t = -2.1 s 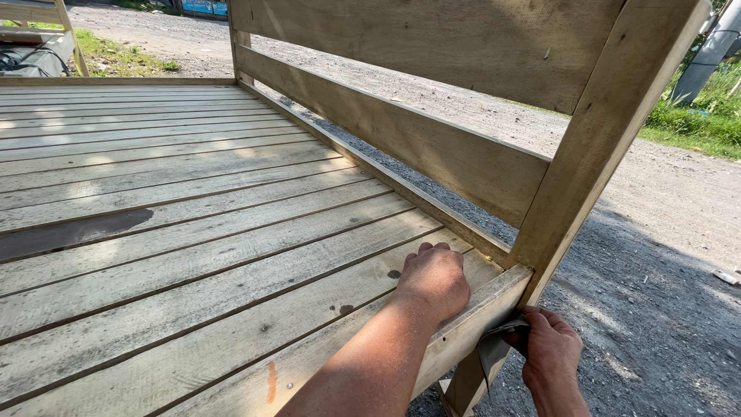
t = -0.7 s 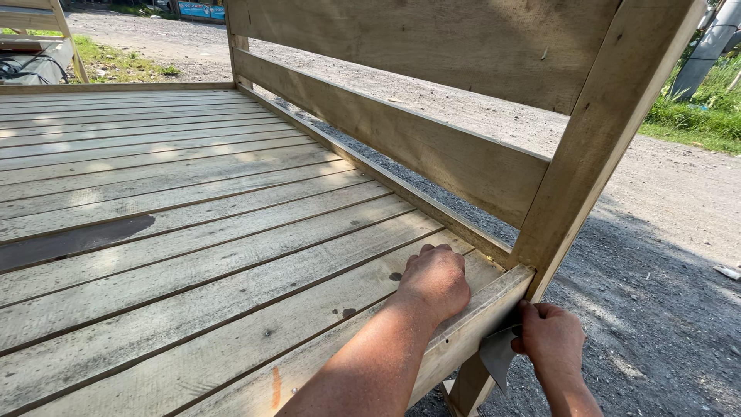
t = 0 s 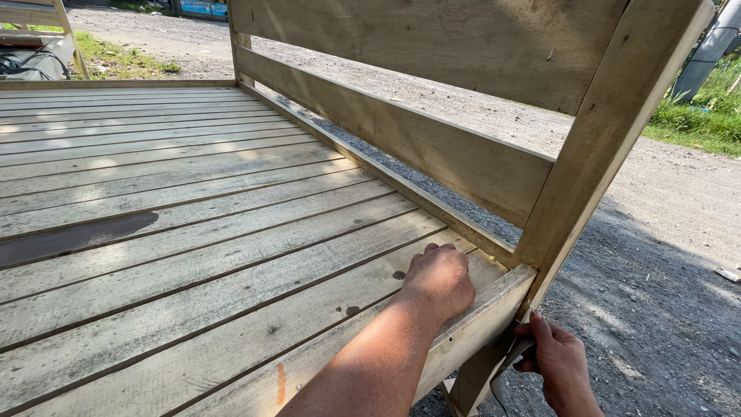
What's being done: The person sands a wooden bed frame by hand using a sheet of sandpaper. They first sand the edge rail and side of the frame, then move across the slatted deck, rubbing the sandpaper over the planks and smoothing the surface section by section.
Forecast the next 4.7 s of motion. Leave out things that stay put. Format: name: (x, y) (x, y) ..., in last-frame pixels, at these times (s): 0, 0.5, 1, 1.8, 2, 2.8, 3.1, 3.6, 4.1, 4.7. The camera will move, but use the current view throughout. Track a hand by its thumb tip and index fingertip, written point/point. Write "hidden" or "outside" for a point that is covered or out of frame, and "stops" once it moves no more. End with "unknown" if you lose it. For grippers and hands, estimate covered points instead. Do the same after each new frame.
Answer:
dark gray sandpaper sheet: (511, 359) (513, 354) (534, 338) (580, 325) (562, 342) (536, 324) (582, 318) (595, 288) (588, 281) (596, 274)
right hand: (538, 316)/(521, 333) (532, 311)/(521, 322) (527, 314)/(531, 315) (524, 317)/(532, 308) (514, 328)/(527, 314) (531, 321)/(545, 315) (530, 309)/(535, 304) (537, 303)/(535, 299) stops

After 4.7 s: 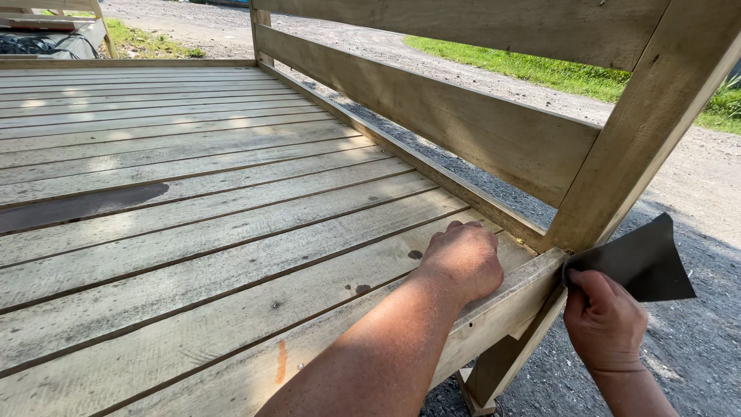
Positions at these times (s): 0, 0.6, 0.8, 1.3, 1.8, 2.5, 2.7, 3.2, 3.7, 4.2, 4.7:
dark gray sandpaper sheet: (638, 265) (619, 285) (630, 275) (622, 287) (607, 320) (667, 256) (606, 332) (602, 332) (605, 322) (632, 282) (635, 275)
right hand: (568, 293)/(565, 290) (565, 301)/(561, 300) (564, 302)/(559, 296) (565, 304)/(560, 301) (547, 320)/(547, 316) (587, 247)/(596, 257) (548, 315)/(553, 309) (549, 316)/(551, 311) (550, 311)/(555, 306) (563, 304)/(559, 298) (586, 304)/(593, 306)

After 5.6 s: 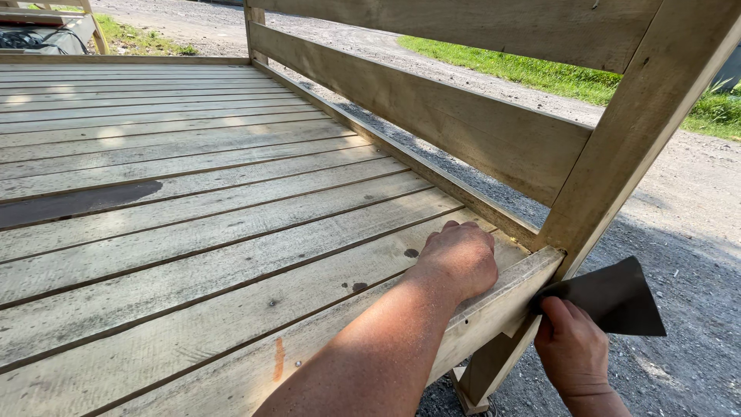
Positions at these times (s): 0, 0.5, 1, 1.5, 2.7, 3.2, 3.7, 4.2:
dark gray sandpaper sheet: (609, 300) (633, 295) (633, 266) (634, 292) (585, 342) (569, 359) (572, 371) (589, 355)
right hand: (546, 317)/(543, 312) (561, 282)/(566, 282) (570, 274)/(573, 278) (561, 278)/(565, 282) (529, 326)/(533, 318) (518, 340)/(523, 333) (520, 343)/(525, 338) (528, 333)/(531, 333)

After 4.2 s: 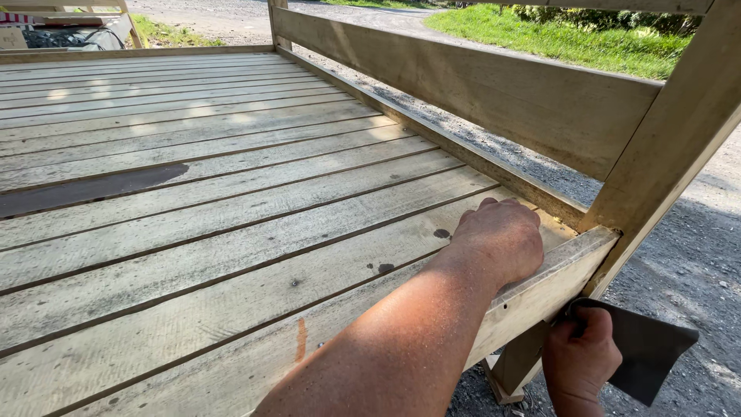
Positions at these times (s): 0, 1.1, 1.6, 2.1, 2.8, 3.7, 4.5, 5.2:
dark gray sandpaper sheet: (640, 347) (607, 376) (626, 357) (565, 316) (634, 257) (323, 236) (161, 255) (170, 235)
left hand: (519, 244)/(526, 231) (521, 245)/(528, 229) (521, 238)/(528, 230) (518, 244)/(524, 231) (495, 209)/(511, 183) (221, 286)/(233, 243) outside outside
right hand: (569, 323)/(572, 323) (549, 349)/(555, 351) (559, 332)/(560, 327) (563, 318)/(571, 317) (579, 234)/(579, 229) (275, 270)/(295, 224) (101, 299)/(139, 243) (118, 272)/(147, 228)

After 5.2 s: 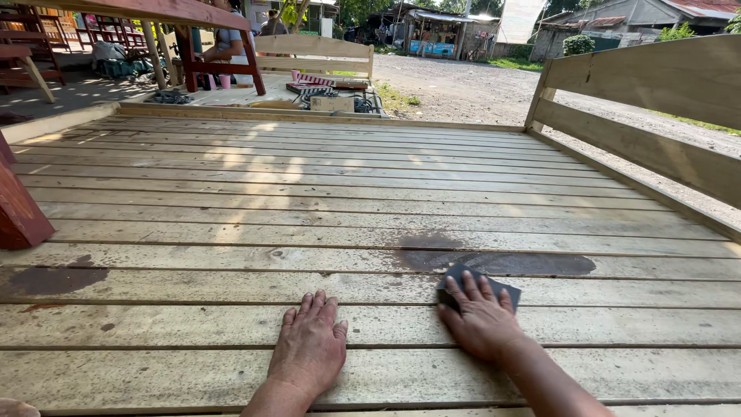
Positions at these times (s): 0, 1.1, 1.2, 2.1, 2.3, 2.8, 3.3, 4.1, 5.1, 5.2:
dark gray sandpaper sheet: (477, 290) (570, 276) (484, 274) (647, 337) (517, 350) (550, 361) (577, 361) (581, 366) (597, 367) (625, 360)
left hand: (344, 322)/(331, 297) (399, 283)/(375, 258) (408, 279)/(385, 254) (420, 336)/(386, 310) (459, 349)/(417, 325) (444, 382)/(402, 349) (453, 378)/(410, 346) (441, 401)/(403, 364) (528, 363)/(481, 329) (526, 362)/(479, 327)
right hand: (441, 308)/(452, 276) (522, 270)/(537, 261) (458, 287)/(457, 266) (593, 333)/(602, 308) (499, 383)/(490, 348) (515, 382)/(514, 350) (539, 378)/(538, 344) (560, 404)/(546, 371) (603, 415)/(579, 377) (628, 400)/(605, 366)

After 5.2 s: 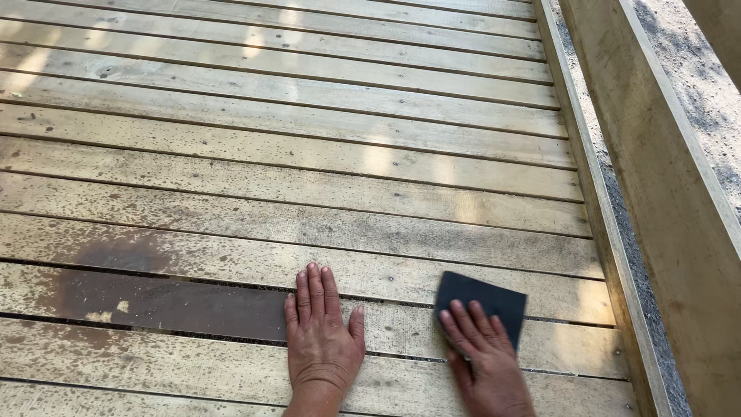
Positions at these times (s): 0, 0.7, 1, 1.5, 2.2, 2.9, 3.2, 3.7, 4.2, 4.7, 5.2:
dark gray sandpaper sheet: (479, 313) (561, 275) (443, 254) (392, 239) (465, 227) (577, 234) (406, 210) (448, 206) (487, 199) (424, 194) (391, 188)
left hand: (359, 307)/(323, 265) (359, 315)/(323, 273) (356, 308)/(327, 264) (352, 271)/(328, 226) (355, 278)/(325, 233) (358, 247)/(314, 215) (361, 245)/(320, 209) (358, 254)/(318, 217) (358, 252)/(319, 215) (357, 256)/(326, 221) (298, 252)/(268, 214)
right hand: (457, 350)/(456, 314) (514, 279)/(527, 247) (417, 288)/(415, 257) (378, 274)/(378, 246) (444, 251)/(444, 224) (533, 238)/(542, 212) (390, 242)/(387, 217) (423, 233)/(423, 208) (456, 221)/(459, 197) (395, 215)/(394, 188) (361, 214)/(361, 185)

